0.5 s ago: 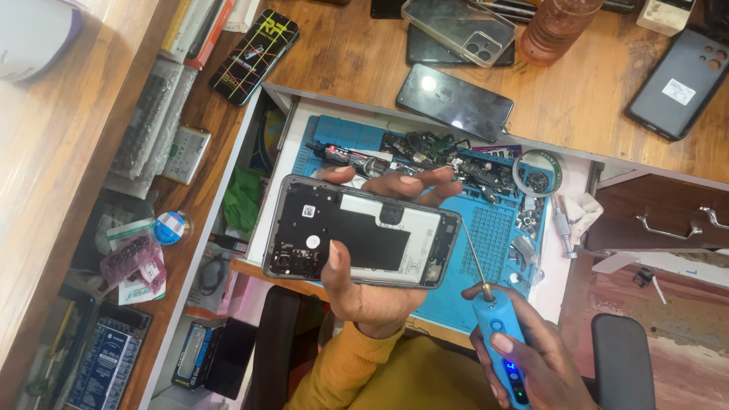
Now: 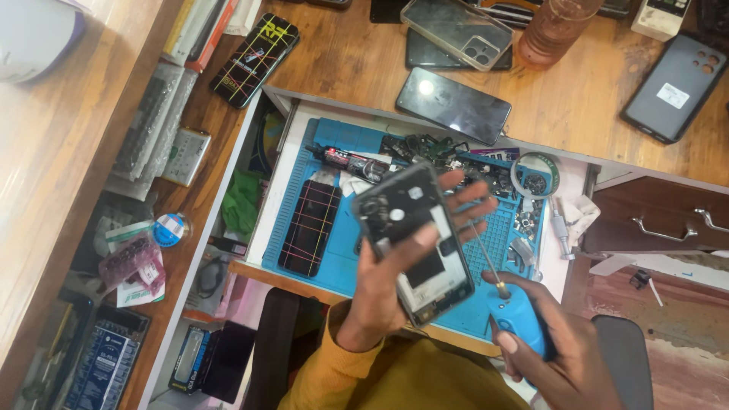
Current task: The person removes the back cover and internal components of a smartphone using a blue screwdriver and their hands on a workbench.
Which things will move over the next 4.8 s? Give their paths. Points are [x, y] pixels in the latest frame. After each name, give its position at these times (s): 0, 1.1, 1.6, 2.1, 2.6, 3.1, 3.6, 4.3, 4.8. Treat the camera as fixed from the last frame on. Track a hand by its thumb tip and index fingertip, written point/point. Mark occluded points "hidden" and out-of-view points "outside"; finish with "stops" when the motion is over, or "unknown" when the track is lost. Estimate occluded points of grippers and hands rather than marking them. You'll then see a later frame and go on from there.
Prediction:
opened smartphone with exposed internals: [413, 244] [424, 271] [428, 278] [433, 300] [438, 302] [440, 306] [440, 306] [439, 304] [436, 301]
blue electric screwdriver: [515, 319] [500, 306] [512, 302] [512, 296] [517, 296] [518, 298] stops
left hand: [431, 228]/[452, 168] [446, 235]/[459, 199] [455, 245]/[443, 176] [461, 270]/[474, 232] [460, 256]/[477, 238] [459, 257]/[474, 241] [460, 257]/[474, 241] [457, 256]/[466, 241] [453, 253]/[467, 236]
right hand: [502, 333]/[495, 283] [489, 319]/[485, 275] [494, 317]/[502, 272] [496, 317]/[504, 268] [504, 322]/[511, 271] [503, 323]/[511, 272] [505, 324]/[513, 273] [506, 323]/[515, 276] [509, 325]/[511, 270]

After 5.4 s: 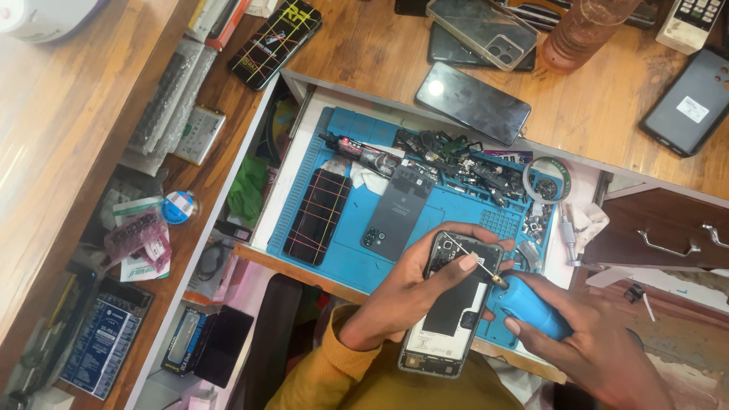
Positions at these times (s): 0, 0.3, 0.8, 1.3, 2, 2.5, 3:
right hand: [509, 326]/[518, 279] [507, 328]/[515, 282] [508, 329]/[518, 287] [507, 329]/[513, 281] [510, 332]/[520, 287] [514, 336]/[524, 293] [519, 338]/[525, 302]

